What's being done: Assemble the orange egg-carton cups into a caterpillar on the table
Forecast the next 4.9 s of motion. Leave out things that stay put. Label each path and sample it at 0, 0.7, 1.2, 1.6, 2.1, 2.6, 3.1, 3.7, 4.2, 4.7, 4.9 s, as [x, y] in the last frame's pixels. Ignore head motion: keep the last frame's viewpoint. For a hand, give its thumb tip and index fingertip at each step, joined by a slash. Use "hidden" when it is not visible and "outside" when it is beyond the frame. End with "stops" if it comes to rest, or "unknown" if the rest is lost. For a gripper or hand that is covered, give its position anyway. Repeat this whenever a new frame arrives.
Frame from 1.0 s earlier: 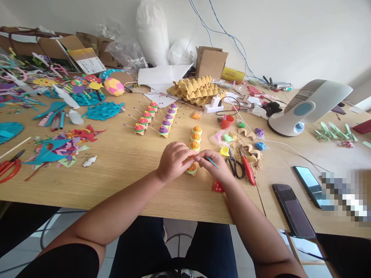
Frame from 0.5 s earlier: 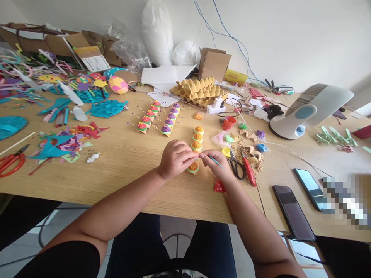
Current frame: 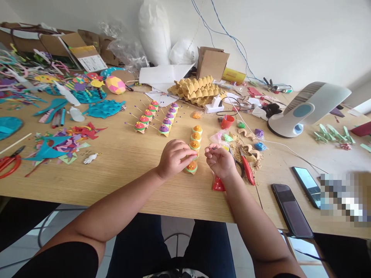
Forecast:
thin blue sculpting tool: [214, 159] [215, 157] [213, 158] [213, 159] [216, 157] [218, 154] [220, 152] [217, 152] [220, 153] [216, 154] [216, 154]
left hand: [195, 155]/[196, 154] [196, 156]/[197, 154] [196, 156]/[199, 152] [196, 156]/[197, 154] [193, 151]/[195, 151] [191, 147]/[191, 146] [187, 142]/[186, 143] stops
right hand: [212, 150]/[213, 148] [202, 151]/[200, 154] [198, 153]/[198, 157] [197, 154]/[196, 158] [206, 148]/[208, 154] [204, 149]/[205, 152] [209, 144]/[212, 152] [207, 144]/[203, 151] [209, 142]/[209, 153] [204, 146]/[203, 153] [201, 148]/[205, 154]

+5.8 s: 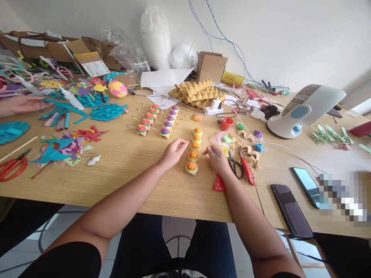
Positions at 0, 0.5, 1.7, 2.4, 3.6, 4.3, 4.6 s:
thin blue sculpting tool: [214, 154] [213, 154] [215, 155] [213, 158] [210, 158] [208, 160] [208, 161]
left hand: [188, 144]/[188, 145] [190, 147]/[189, 149] [190, 150]/[191, 151] [194, 156]/[192, 157] [195, 155]/[190, 155] [193, 152]/[196, 150] [194, 152]/[196, 151]
right hand: [207, 147]/[205, 154] [205, 147]/[204, 152] [206, 147]/[206, 156] [203, 151]/[206, 160] [202, 153]/[204, 158] [198, 158]/[201, 161] [197, 157]/[201, 160]

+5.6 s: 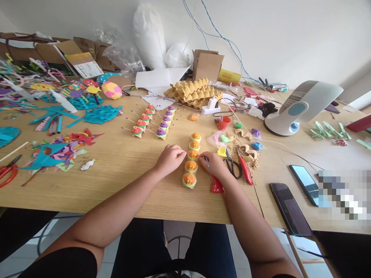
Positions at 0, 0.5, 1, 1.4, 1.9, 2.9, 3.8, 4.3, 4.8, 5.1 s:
thin blue sculpting tool: [207, 161] [209, 156] [217, 151] [214, 153] [211, 151] stops
left hand: [185, 152]/[185, 157] [189, 150]/[190, 150] [189, 148]/[191, 154] [189, 150]/[192, 157] unknown
right hand: [200, 159]/[199, 161] [199, 153]/[198, 155] [209, 148]/[209, 148] [208, 150]/[206, 151] [202, 152]/[205, 153] stops

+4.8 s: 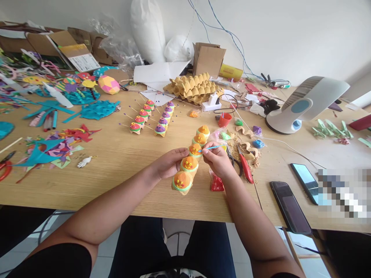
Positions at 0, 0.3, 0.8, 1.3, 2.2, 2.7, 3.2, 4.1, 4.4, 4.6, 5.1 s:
right hand: [203, 150]/[206, 150] [203, 150]/[206, 151] [205, 148]/[209, 150] [198, 149]/[203, 151] [196, 151]/[203, 152] [199, 149]/[205, 152] [198, 149]/[205, 153] [209, 144]/[212, 147] [209, 143]/[207, 144] [203, 145]/[201, 150] [201, 148]/[202, 153]

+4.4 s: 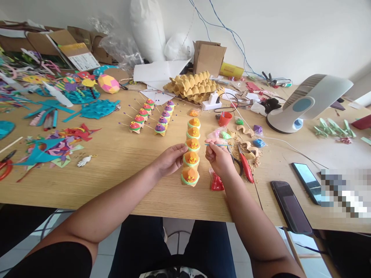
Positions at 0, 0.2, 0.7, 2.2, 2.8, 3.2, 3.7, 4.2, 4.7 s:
orange egg-carton caterpillar strip: [192, 148] [191, 147] [191, 149] [189, 151] [188, 160] stops
thin blue sculpting tool: [217, 144] [215, 151] [213, 152] [210, 154] [218, 150] [202, 145] [203, 147] [208, 158] [211, 154]
left hand: [189, 148]/[190, 151] [188, 147]/[191, 150] [188, 147]/[193, 151] [188, 146]/[190, 144] [184, 149]/[189, 146] [193, 155]/[194, 151] stops
right hand: [208, 142]/[207, 143] [203, 144]/[201, 149] [201, 147]/[202, 152] [198, 147]/[201, 157] [204, 141]/[202, 148] [209, 140]/[199, 142] [208, 141]/[199, 144] [193, 152]/[191, 159] [193, 154]/[192, 155]

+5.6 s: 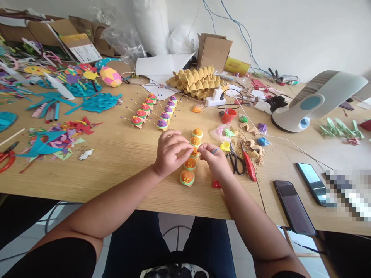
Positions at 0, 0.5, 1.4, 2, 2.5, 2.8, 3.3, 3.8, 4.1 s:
thin blue sculpting tool: [214, 150] [219, 147] [219, 146] [218, 147] [220, 145] [218, 145] [221, 145] stops
left hand: [192, 148]/[192, 149] [188, 139]/[191, 140] [186, 137]/[184, 136] [188, 137]/[189, 137] [188, 137]/[188, 139] [189, 138]/[186, 140] [190, 139]/[189, 141] stops
right hand: [198, 148]/[199, 152] [206, 141]/[204, 149] [206, 141]/[203, 147] [203, 144]/[206, 148] [207, 140]/[210, 151] [204, 143]/[207, 148] [205, 144]/[206, 143] stops

